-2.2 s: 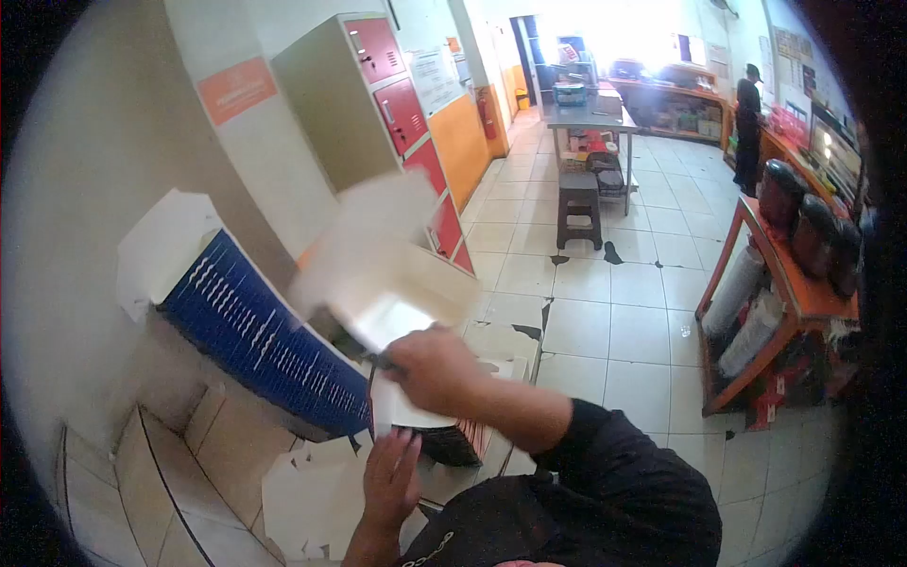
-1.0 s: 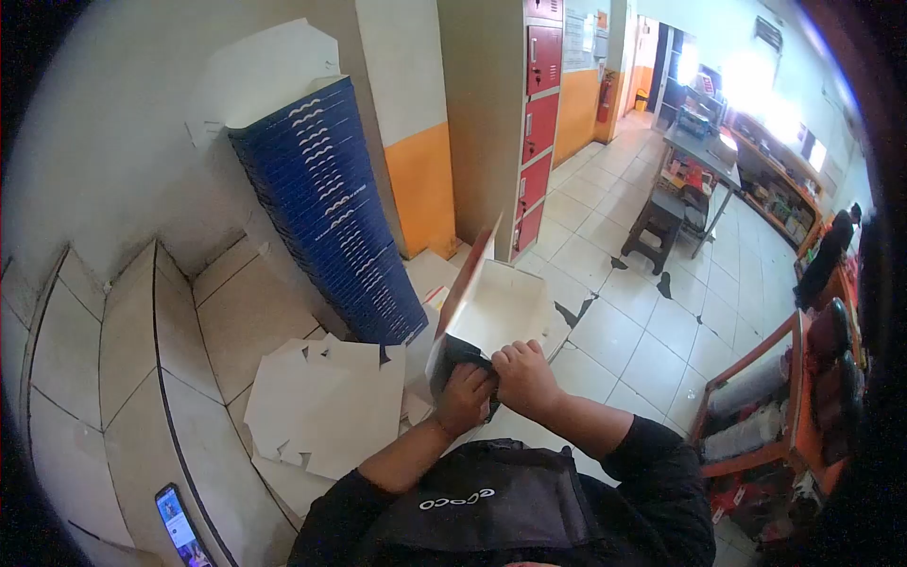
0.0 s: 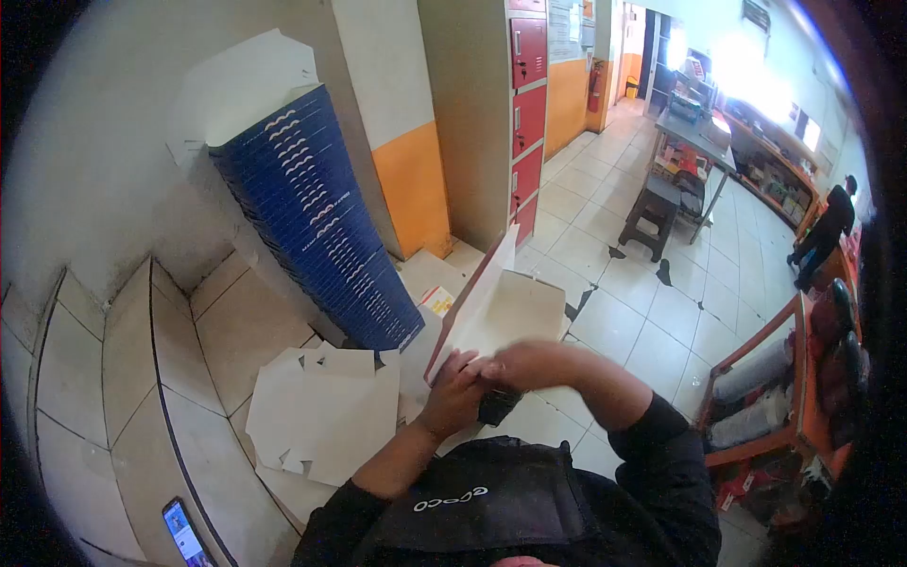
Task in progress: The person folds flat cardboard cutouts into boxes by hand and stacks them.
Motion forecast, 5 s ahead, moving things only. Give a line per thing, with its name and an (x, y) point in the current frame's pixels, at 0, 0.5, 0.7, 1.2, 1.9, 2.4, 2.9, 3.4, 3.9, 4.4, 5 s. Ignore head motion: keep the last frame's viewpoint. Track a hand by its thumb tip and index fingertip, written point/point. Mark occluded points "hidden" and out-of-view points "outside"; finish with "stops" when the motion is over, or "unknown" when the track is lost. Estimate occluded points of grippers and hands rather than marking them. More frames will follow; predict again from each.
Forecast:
red and green cardboard box: (326, 411) (326, 411) (326, 411) (318, 412) (324, 408) (325, 408) (328, 410) (330, 404) (311, 410) (285, 438) (262, 416)
left hand: (484, 387)/(489, 379) (487, 405)/(490, 393) (480, 410)/(495, 400) (372, 431)/(357, 417) (379, 446)/(356, 428) (381, 442)/(355, 427) (349, 426)/(356, 430) (331, 425)/(335, 430) (331, 462)/(329, 443) (314, 434)/(313, 428) (342, 431)/(339, 422)
right hand: (501, 379)/(496, 375) (517, 305)/(520, 269) (518, 289)/(526, 261) (424, 433)/(418, 424) (385, 489)/(387, 482) (380, 482)/(385, 476) (380, 483)/(384, 479) (370, 452)/(371, 450) (359, 453)/(326, 426) (377, 446)/(358, 430) (358, 437)/(339, 419)

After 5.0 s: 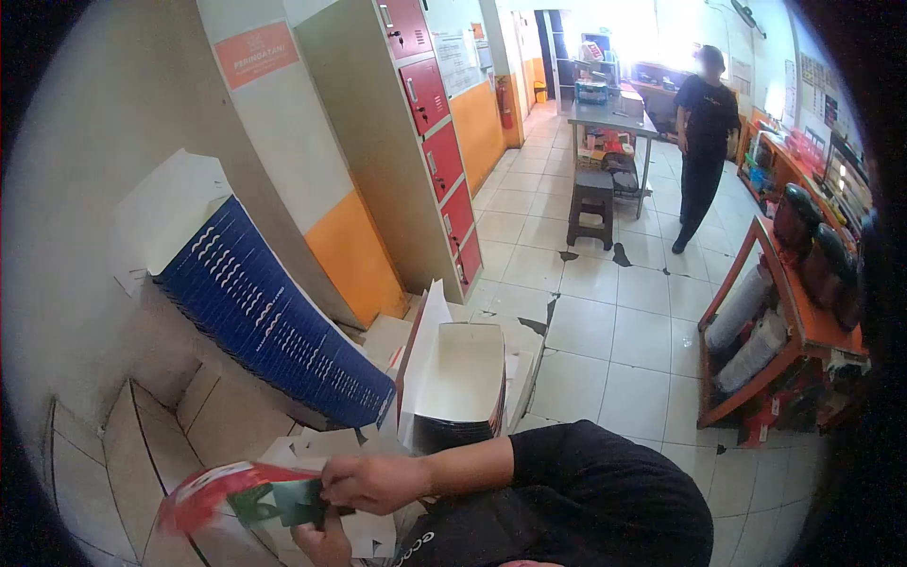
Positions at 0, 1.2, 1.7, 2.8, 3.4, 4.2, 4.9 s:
red and green cardboard box: (255, 503) (307, 482) (270, 470) (261, 500) (318, 477) (284, 475) (429, 362)
left hand: (332, 503)/(327, 496) (317, 531)/(311, 527) (300, 524)/(296, 524) (319, 511)/(313, 507) (361, 534)/(360, 529) (336, 526)/(327, 517) (452, 435)/(462, 423)
right hand: (341, 505)/(319, 492) (313, 404)/(317, 408) (307, 400)/(296, 391) (329, 513)/(312, 502) (346, 544)/(340, 527) (354, 519)/(351, 513) (471, 394)/(471, 373)

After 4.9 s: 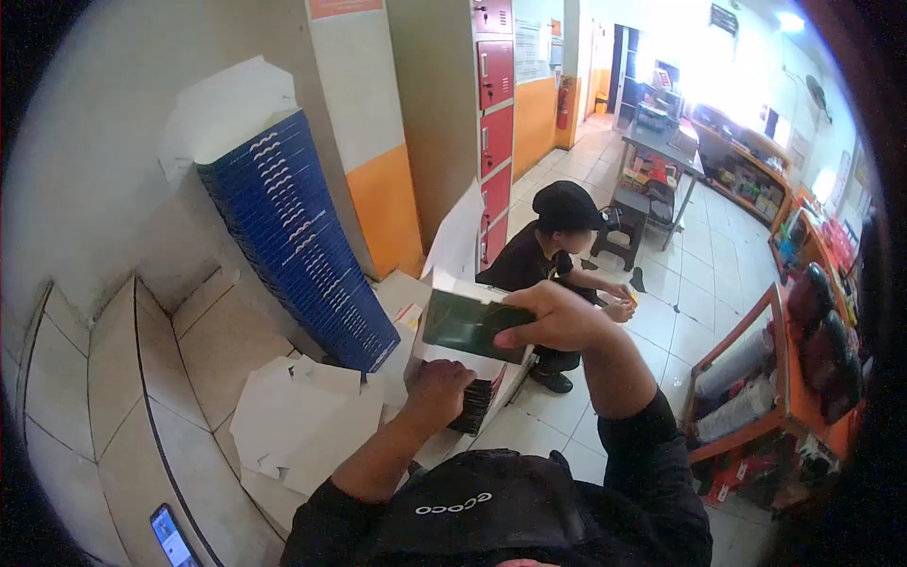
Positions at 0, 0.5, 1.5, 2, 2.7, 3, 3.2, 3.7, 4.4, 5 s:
red and green cardboard box: (468, 305) (464, 317) (469, 322) (466, 331) (467, 323) stops
red and green cardboard box: (305, 418) (305, 418) (305, 418) (305, 418) (280, 419) (298, 422) (280, 426) (278, 421) (326, 409) (305, 387)
left hand: (456, 390)/(468, 381) (466, 397)/(477, 381) (458, 390)/(463, 382) (456, 392)/(460, 383) (323, 418)/(321, 420) (336, 451)/(341, 438) (298, 444)/(293, 425) (335, 430)/(328, 418) (374, 494)/(367, 475) (329, 454)/(313, 438)
right hand: (501, 343)/(502, 325) (478, 371)/(484, 367) (484, 380)/(486, 376) (470, 297)/(468, 269) (366, 451)/(356, 433) (356, 452)/(328, 427) (362, 458)/(333, 440) (356, 438)/(343, 425) (350, 452)/(335, 437) (350, 304)/(352, 312)

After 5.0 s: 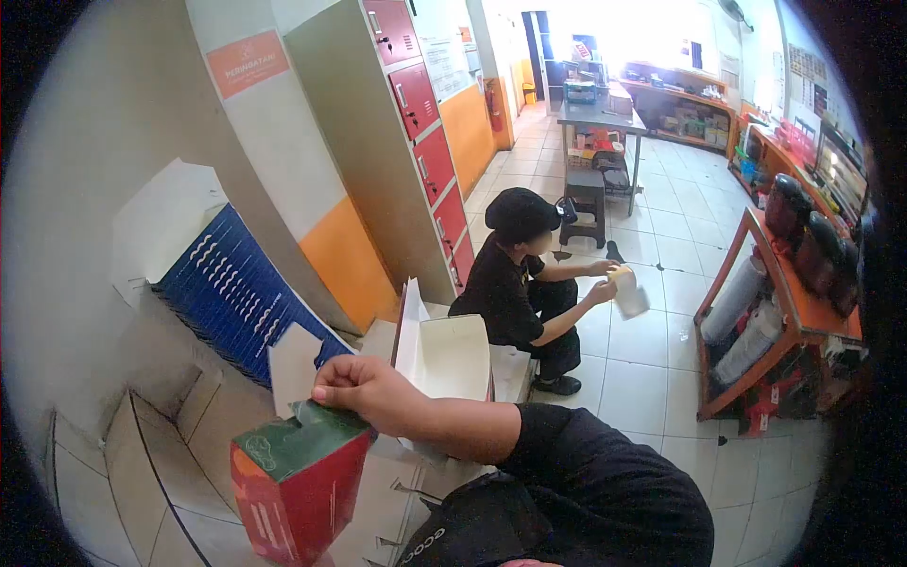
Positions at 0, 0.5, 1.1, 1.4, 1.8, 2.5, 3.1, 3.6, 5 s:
red and green cardboard box: (300, 475) (221, 490) (275, 511) (287, 499) (282, 491) (333, 483) (271, 364) (418, 358) (440, 353)
left hand: (347, 526)/(329, 514) (311, 521)/(290, 518) (313, 499)/(299, 497) (319, 490)/(302, 485) (341, 495)/(334, 488) (382, 518)/(381, 510) (399, 557)/(396, 558) (457, 426)/(461, 410) (450, 428)/(453, 414)
right hand: (315, 392)/(320, 398) (328, 510)/(289, 474) (344, 502)/(342, 495) (351, 499)/(348, 491) (340, 516)/(326, 500) (374, 535)/(357, 530) (354, 456)/(358, 448) (447, 387)/(449, 364) (473, 402)/(474, 398)

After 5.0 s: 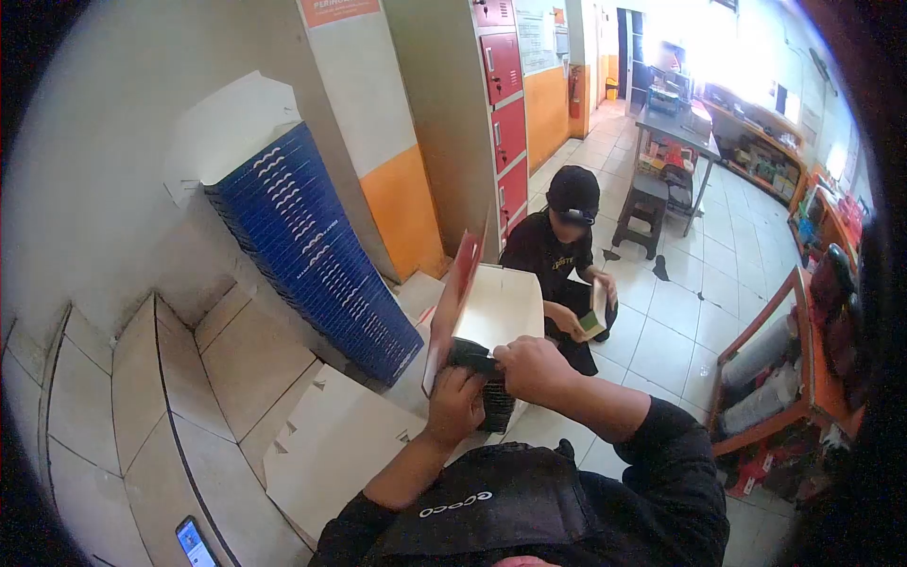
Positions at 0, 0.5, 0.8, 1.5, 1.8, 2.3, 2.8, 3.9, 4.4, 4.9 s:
red and green cardboard box: (489, 312) (494, 318) (492, 326) (506, 324) (502, 321) (413, 304) (386, 303) stops
stack of nested red and green boxes: (492, 401) (492, 401) (492, 401) (519, 396) (508, 383) (445, 356) (419, 351) stops
pile of flat cardboard cutouts: (340, 447) (340, 447) (340, 447) (340, 447) (340, 447) (340, 447) (340, 447) (337, 463) (322, 467) (226, 390)
left hand: (477, 390)/(484, 377) (482, 391)/(486, 383) (483, 391)/(488, 385) (499, 395)/(498, 379) (523, 396)/(519, 380) (422, 368)/(416, 365) (378, 388)/(349, 360) (411, 503)/(374, 482) (378, 409)/(359, 401) (214, 360)/(204, 363)
right hand: (507, 370)/(509, 366) (501, 382)/(503, 376) (502, 280)/(497, 265) (507, 268)/(504, 248) (546, 329)/(541, 342) (479, 352)/(459, 361) (467, 363)/(453, 374) (508, 391)/(501, 404) (496, 400)/(489, 406) (504, 397)/(496, 402)

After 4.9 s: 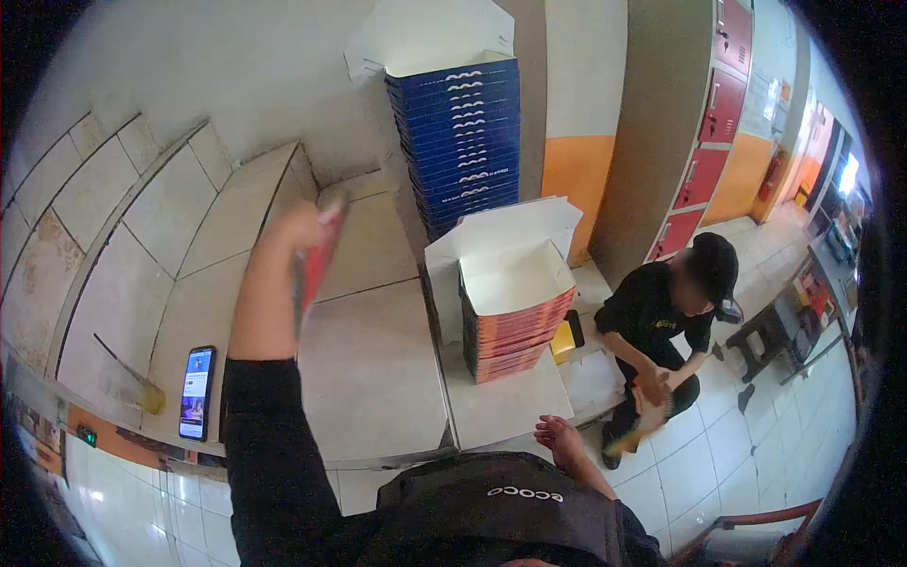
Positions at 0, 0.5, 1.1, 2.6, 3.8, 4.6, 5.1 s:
pile of flat cardboard cutouts: (317, 262) (329, 350) (347, 375) (345, 301) stops
red and green cardboard cutout: hidden hidden (360, 364) (354, 350) (307, 315) (348, 361) (361, 359)
left hand: (321, 234)/(310, 231) (301, 377)/(305, 360) (366, 445)/(365, 420) (347, 392)/(349, 377) (313, 375)/(258, 379) (282, 381)/(266, 361) (292, 369)/(282, 356)
right hand: (550, 419)/(541, 418) (516, 402)/(508, 404) (421, 423)/(406, 406) (384, 383)/(385, 373) (390, 314)/(398, 312) (431, 398)/(439, 322) (438, 412)/(463, 389)

